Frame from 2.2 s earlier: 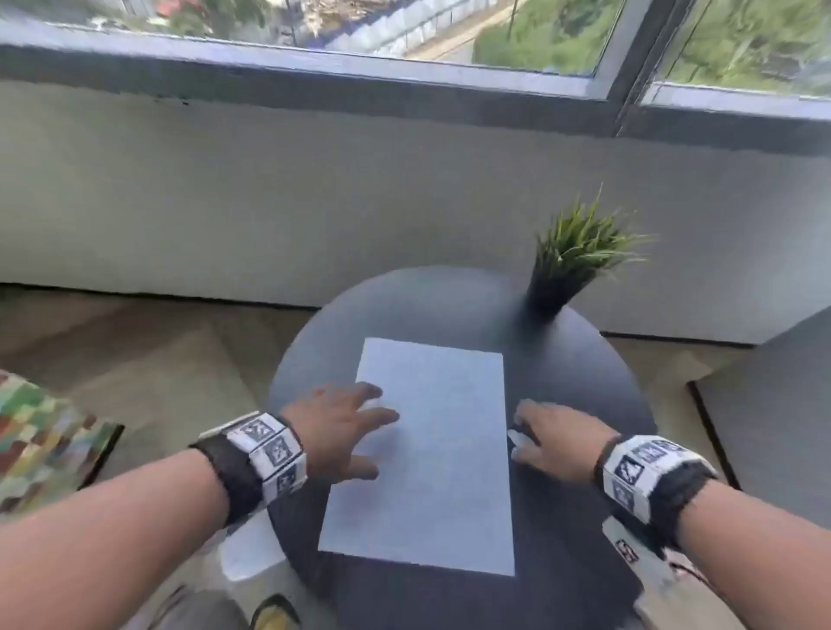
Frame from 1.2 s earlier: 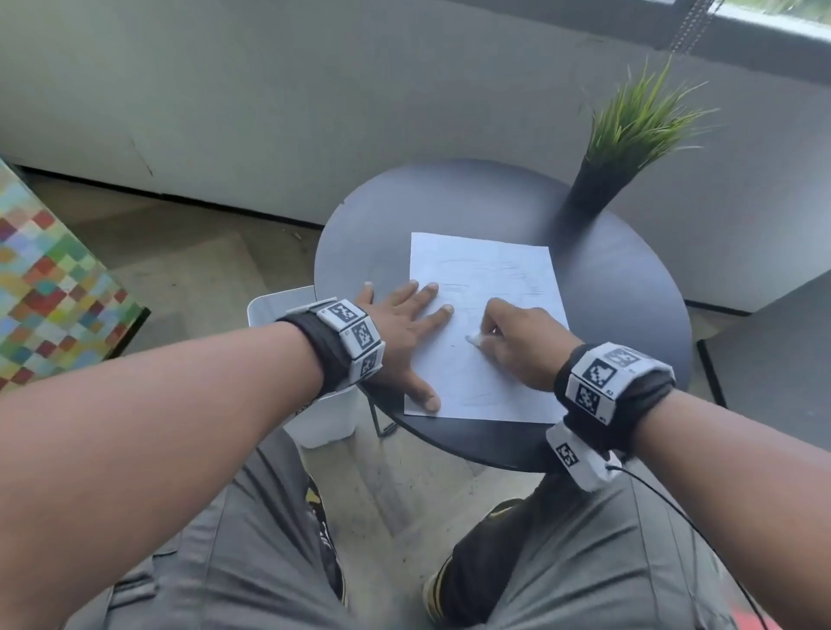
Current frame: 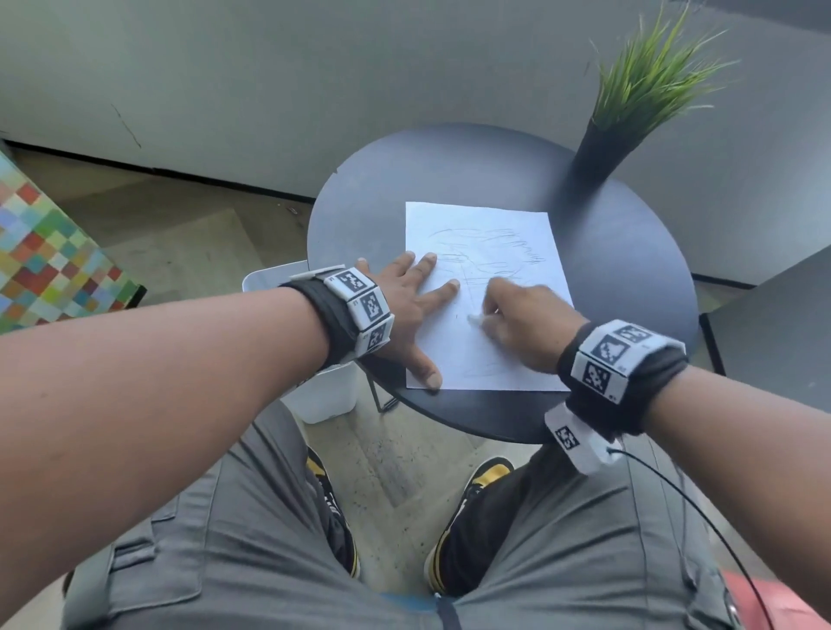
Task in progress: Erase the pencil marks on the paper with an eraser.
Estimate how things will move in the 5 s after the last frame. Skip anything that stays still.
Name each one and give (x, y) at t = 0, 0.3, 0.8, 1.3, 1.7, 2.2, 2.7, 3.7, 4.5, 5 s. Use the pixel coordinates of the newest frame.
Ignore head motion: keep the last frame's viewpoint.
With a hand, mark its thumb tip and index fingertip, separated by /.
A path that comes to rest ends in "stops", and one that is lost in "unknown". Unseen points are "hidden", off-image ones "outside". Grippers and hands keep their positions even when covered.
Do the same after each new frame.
white paper sheet with pencil marks: (487, 294) (486, 293) (486, 293) (487, 291) (485, 291) (483, 289) (469, 284) (453, 287) stops
small white eraser: (475, 321) (473, 323) (486, 320) (498, 318) (478, 333) (451, 353) (519, 325) hidden hidden (498, 372)
left hand: (445, 386)/(455, 277) (450, 389)/(459, 279) (452, 390)/(458, 283) (461, 394)/(474, 290) (459, 392)/(468, 290) (449, 388)/(451, 288) (473, 374)/(457, 301) (475, 398)/(500, 303) (473, 400)/(502, 304) (461, 405)/(495, 314)
right hand: (475, 316)/(489, 313) (478, 317)/(488, 315) (437, 358)/(437, 350) (498, 318)/(511, 315) (453, 359)/(460, 353) (454, 349)/(465, 346) (521, 320)/(532, 322) (484, 375)/(481, 369) (509, 365)/(507, 357) (506, 363)/(512, 359)

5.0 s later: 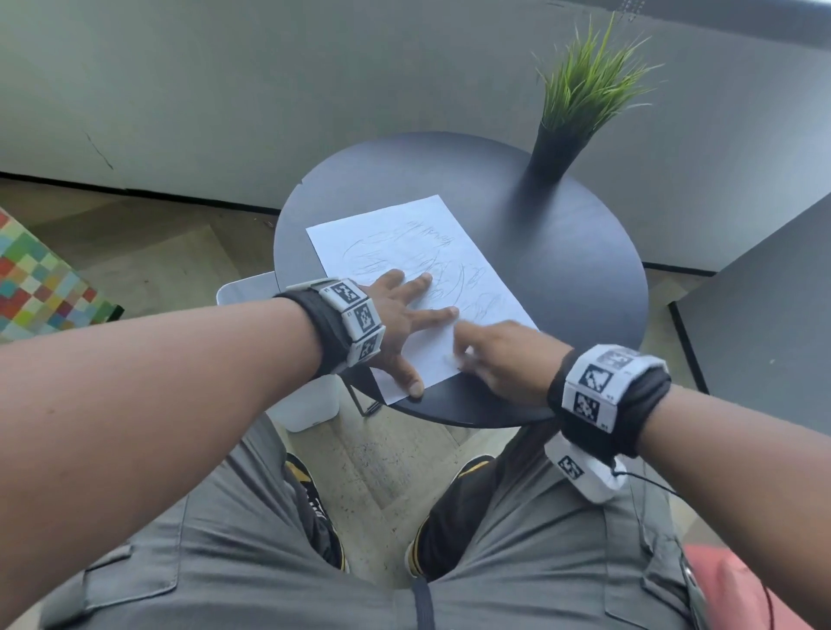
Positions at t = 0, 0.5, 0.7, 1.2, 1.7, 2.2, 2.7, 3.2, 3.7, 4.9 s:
small white eraser: (460, 361) (499, 320) (483, 304) (461, 310) (430, 351) (467, 317) (473, 313) (449, 358) hidden (482, 323)
left hand: (425, 395)/(456, 308) (423, 399)/(449, 321) (442, 364)/(451, 283) (430, 376)/(445, 283) (427, 377)/(450, 284) (432, 381)/(462, 292) (433, 381)/(464, 293) (432, 382)/(468, 293) (432, 383)/(474, 292) (460, 378)/(471, 287)
right hand: (466, 352)/(473, 349) (502, 313)/(513, 315) (482, 299)/(495, 298) (461, 307)/(474, 303) (446, 352)/(437, 340) (472, 320)/(473, 309) (478, 314)/(476, 307) (465, 354)/(458, 346) (484, 319)/(495, 315) (480, 321)/(492, 320)

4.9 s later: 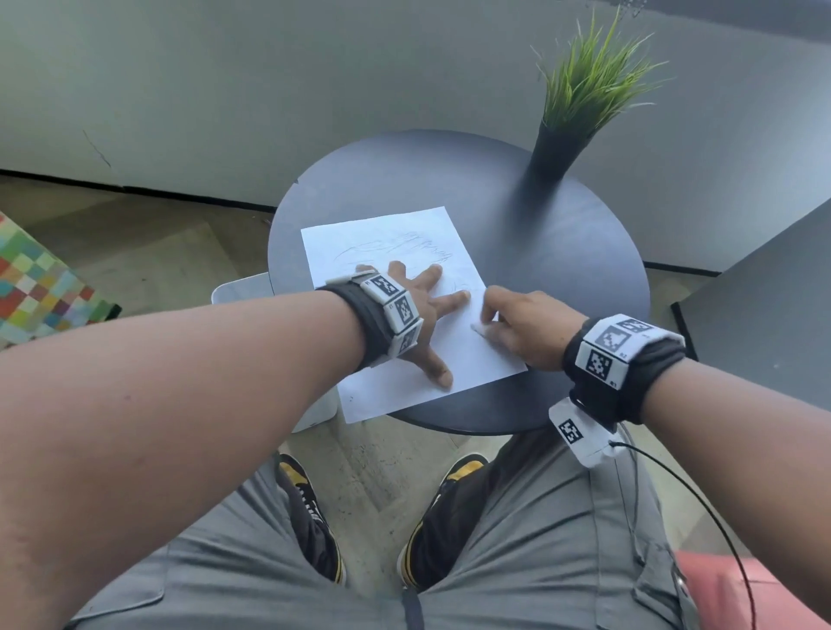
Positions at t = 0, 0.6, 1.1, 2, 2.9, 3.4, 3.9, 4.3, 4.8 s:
white paper sheet with pencil marks: (404, 307) (406, 317) (406, 320) (415, 331) (416, 330) (416, 329) (420, 328) (436, 348) (438, 350)
small white eraser: (479, 329) (419, 357) (443, 316) (420, 352) (422, 355) (423, 357) (451, 334) (433, 329) (408, 318)
left hand: (456, 384)/(468, 291) (426, 387)/(431, 281) (431, 385)/(430, 280) (414, 398)/(427, 302) (412, 393)/(430, 290) (405, 395)/(432, 290) (395, 388)/(422, 292) (389, 393)/(389, 286) (391, 389)/(394, 282)
right hand: (476, 326)/(489, 325) (430, 355)/(430, 348) (448, 319)/(455, 310) (424, 349)/(431, 343) (437, 323)/(437, 313) (431, 348)/(435, 342) (449, 331)/(467, 329) (429, 324)/(445, 321) (412, 318)/(421, 313)

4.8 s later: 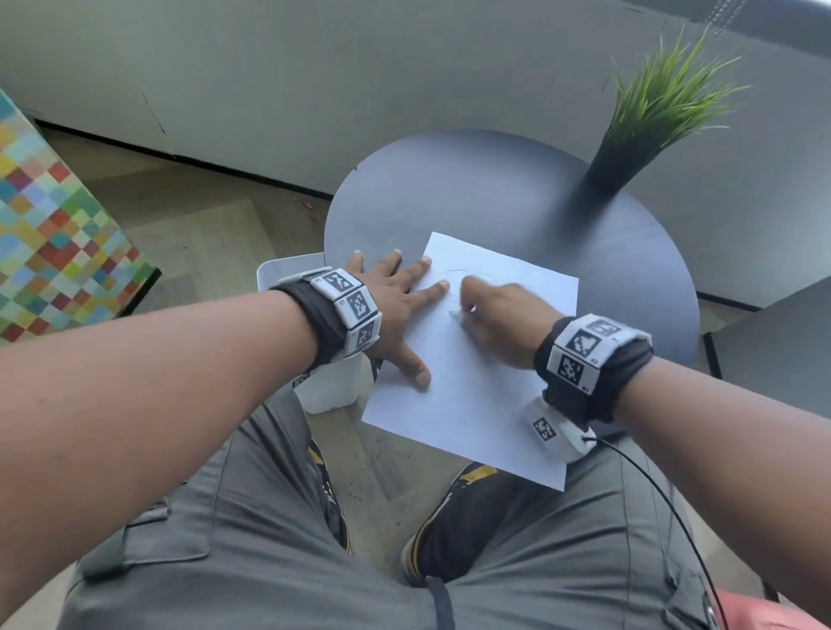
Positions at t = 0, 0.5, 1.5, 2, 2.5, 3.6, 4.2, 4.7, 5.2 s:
white paper sheet with pencil marks: (484, 351) (487, 347) (497, 342) stops
small white eraser: (457, 316) (476, 311) (456, 303) (427, 338) (471, 301) (456, 349) (467, 359) (494, 313) (473, 346)
left hand: (435, 383)/(444, 278) (436, 379)/(438, 275) (439, 386)/(440, 279) (439, 386)/(440, 278) (442, 388)/(448, 279) (446, 390)/(469, 290) (447, 393)/(472, 292) (452, 397)/(472, 291) (462, 393)/(467, 293)
right hand: (462, 316)/(470, 312) (474, 306)/(488, 305) (462, 300)/(468, 295) (436, 330)/(444, 327) (475, 302)/(483, 295) (476, 345)/(463, 341) (484, 351)/(469, 355) (492, 309)/(502, 309) (476, 340)/(486, 337)

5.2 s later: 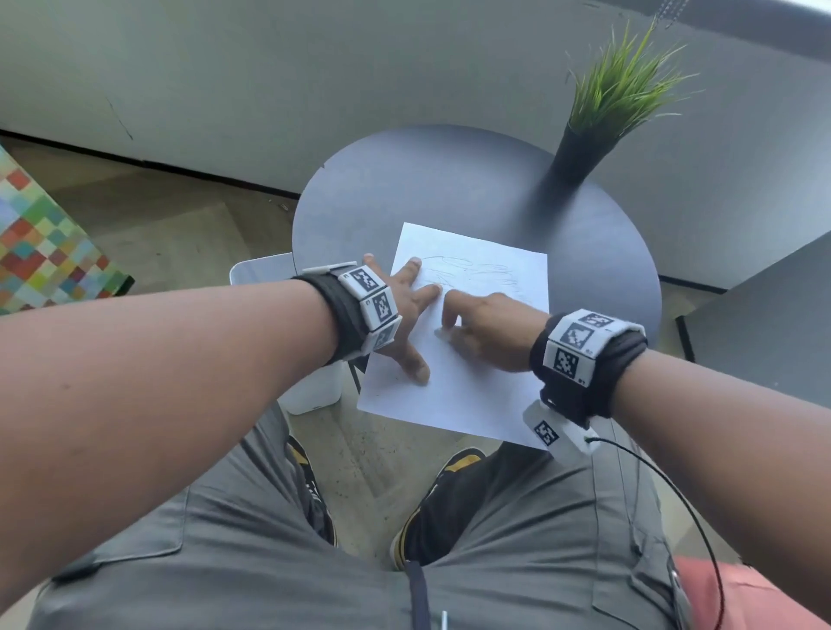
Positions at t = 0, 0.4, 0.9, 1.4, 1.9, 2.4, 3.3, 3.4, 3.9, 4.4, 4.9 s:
small white eraser: (443, 334) (471, 310) (447, 336) (496, 305) (445, 353) (490, 316) (464, 363) (482, 340) (493, 330) (505, 321) (473, 364)
left hand: (433, 379)/(436, 282) (438, 377)/(454, 281) (426, 381)/(448, 281) (429, 390)/(460, 288) (424, 390)/(454, 286) (430, 391)/(461, 291) (443, 397)/(456, 288) (442, 399)/(457, 289) (445, 398)/(459, 287) (452, 397)/(479, 296) (451, 396)/(477, 293)
right hand: (445, 327)/(456, 324) (476, 305)/(482, 302) (459, 334)/(455, 326) (497, 302)/(508, 303) (455, 351)/(465, 348) (491, 311)/(502, 310) (474, 361)/(473, 356) (487, 335)/(488, 331) (461, 337)/(461, 327) (509, 320)/(519, 319) (487, 361)/(492, 359)

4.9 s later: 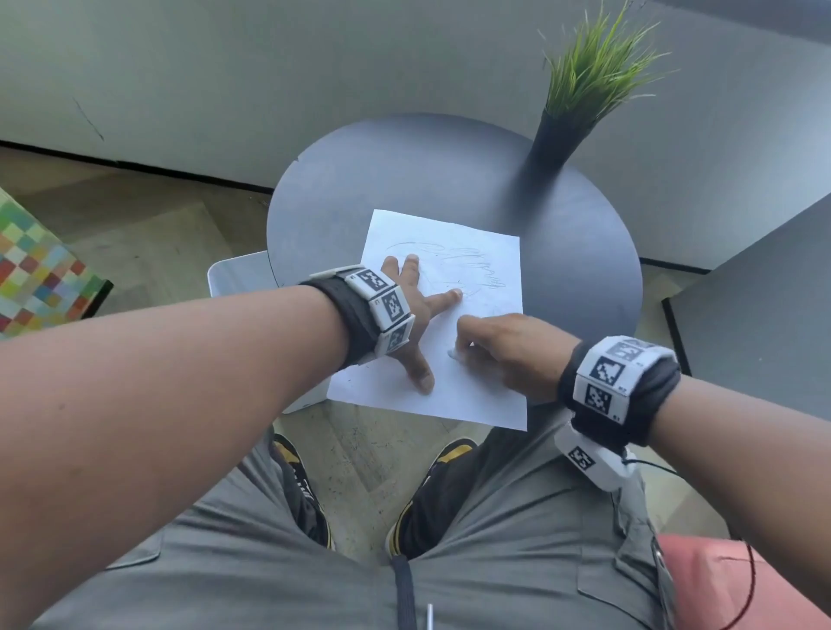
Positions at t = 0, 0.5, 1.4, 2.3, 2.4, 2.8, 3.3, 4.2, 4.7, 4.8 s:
white paper sheet with pencil marks: (438, 314) (437, 315) (421, 308) (422, 311) (422, 311) (419, 311) (420, 311) (419, 311) (412, 317) (413, 317)
small white eraser: (454, 355) (485, 317) (472, 320) (457, 338) (483, 304) (471, 333) (489, 321) (511, 300) (523, 290) (531, 294)
left hand: (433, 388)/(457, 283) (432, 390)/(457, 285) (459, 379)/(466, 283) (455, 385)/(461, 281) (454, 385)/(461, 281) (453, 386)/(462, 282) (457, 390)/(473, 288) (454, 402)/(471, 290) (420, 298)/(405, 245) (380, 298)/(362, 248)
right hand: (468, 351)/(473, 349) (491, 320)/(504, 317) (478, 317)/(479, 311) (466, 335)/(462, 328) (487, 304)/(495, 302) (477, 333)/(481, 327) (490, 318)/(500, 317) (483, 359)/(488, 352) (521, 286)/(527, 286) (538, 294)/(540, 290)

